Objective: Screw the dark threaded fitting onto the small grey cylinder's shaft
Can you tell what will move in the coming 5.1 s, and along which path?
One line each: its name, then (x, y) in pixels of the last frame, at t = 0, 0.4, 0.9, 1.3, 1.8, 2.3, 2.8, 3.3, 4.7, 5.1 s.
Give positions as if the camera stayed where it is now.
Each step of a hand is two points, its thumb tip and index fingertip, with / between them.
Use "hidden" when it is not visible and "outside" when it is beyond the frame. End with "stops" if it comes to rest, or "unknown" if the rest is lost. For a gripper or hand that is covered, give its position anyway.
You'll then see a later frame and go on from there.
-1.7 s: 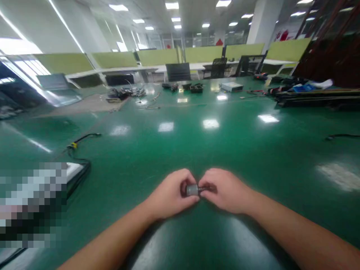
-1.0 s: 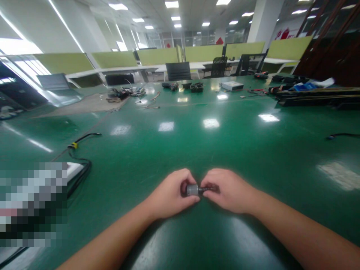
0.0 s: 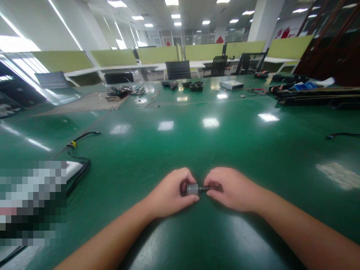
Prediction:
dark threaded fitting: (211, 188) (213, 188) (216, 188) (219, 187) (222, 186) (206, 189) (207, 189) (208, 189) (215, 189) (218, 188)
right hand: (210, 193)/(209, 192) (213, 192)/(211, 191) (217, 193)/(215, 191) (220, 191)/(217, 191) (224, 191)/(220, 190) (203, 193)/(201, 192) (204, 195)/(203, 193) (206, 194)/(205, 193) (213, 195)/(212, 193) (218, 194)/(215, 193)

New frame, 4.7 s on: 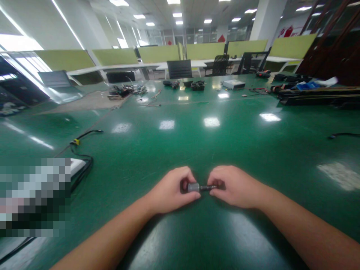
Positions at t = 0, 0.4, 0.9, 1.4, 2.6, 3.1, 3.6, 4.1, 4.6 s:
dark threaded fitting: (215, 187) (218, 186) (219, 185) (224, 183) (207, 186) (207, 187) (210, 186) (212, 187) (214, 186)
right hand: (213, 192)/(212, 191) (217, 192)/(215, 191) (219, 191)/(216, 189) (225, 186)/(222, 186) (204, 191)/(201, 190) (206, 191)/(203, 190) (209, 191)/(206, 190) (211, 191)/(208, 190) (214, 190)/(212, 190)

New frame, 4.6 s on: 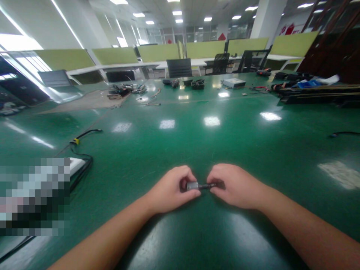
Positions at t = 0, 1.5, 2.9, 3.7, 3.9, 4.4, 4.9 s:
right hand: (214, 189)/(212, 189) (211, 190)/(209, 190) (207, 191)/(205, 191) (210, 191)/(208, 190) (211, 191)/(210, 190) (214, 190)/(212, 190) (219, 190)/(215, 189)

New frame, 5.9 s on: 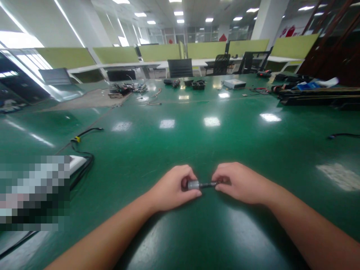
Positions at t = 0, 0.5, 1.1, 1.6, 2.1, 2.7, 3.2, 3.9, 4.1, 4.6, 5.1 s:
dark threaded fitting: (217, 183) (206, 185) (207, 186) (208, 186) (210, 187) (212, 186) (217, 186) (219, 184) (220, 184) (223, 183) (205, 184)
right hand: (217, 188)/(214, 188) (206, 191)/(203, 188) (207, 190)/(206, 190) (207, 191)/(207, 190) (209, 191)/(210, 190) (214, 190)/(213, 189) (217, 191)/(216, 189) (219, 189)/(218, 188) (221, 189)/(219, 188) (225, 188)/(222, 187) (203, 188)/(202, 187)

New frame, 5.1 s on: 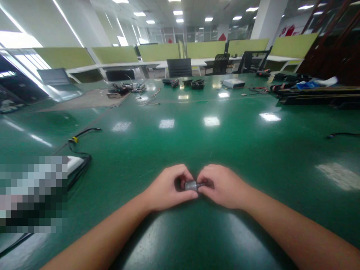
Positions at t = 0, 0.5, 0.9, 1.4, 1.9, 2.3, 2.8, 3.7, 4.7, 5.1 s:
dark threaded fitting: (202, 184) (204, 185) (204, 185) (205, 186) (208, 185) (211, 185) (215, 185) (220, 184) (203, 186) (204, 187)
right hand: (200, 189)/(199, 187) (201, 190)/(200, 189) (201, 191)/(201, 190) (203, 191)/(203, 190) (206, 191)/(206, 190) (210, 190)/(209, 189) (214, 190)/(213, 189) (220, 189)/(218, 188) (201, 192)/(200, 190) (202, 193)/(200, 189)

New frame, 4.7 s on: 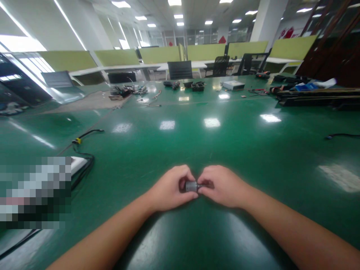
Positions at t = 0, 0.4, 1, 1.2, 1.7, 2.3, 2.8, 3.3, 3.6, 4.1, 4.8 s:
dark threaded fitting: (204, 185) (205, 187) (205, 186) (206, 186) (207, 185) (211, 185) (214, 184) (217, 183) (222, 181) (205, 187) (205, 187)
right hand: (201, 191)/(200, 189) (203, 192)/(201, 189) (202, 191)/(201, 190) (203, 191)/(202, 190) (206, 190)/(205, 189) (209, 189)/(207, 188) (213, 189)/(210, 188) (217, 189)/(213, 187) (222, 187)/(218, 186) (205, 193)/(203, 190) (204, 191)/(201, 190)

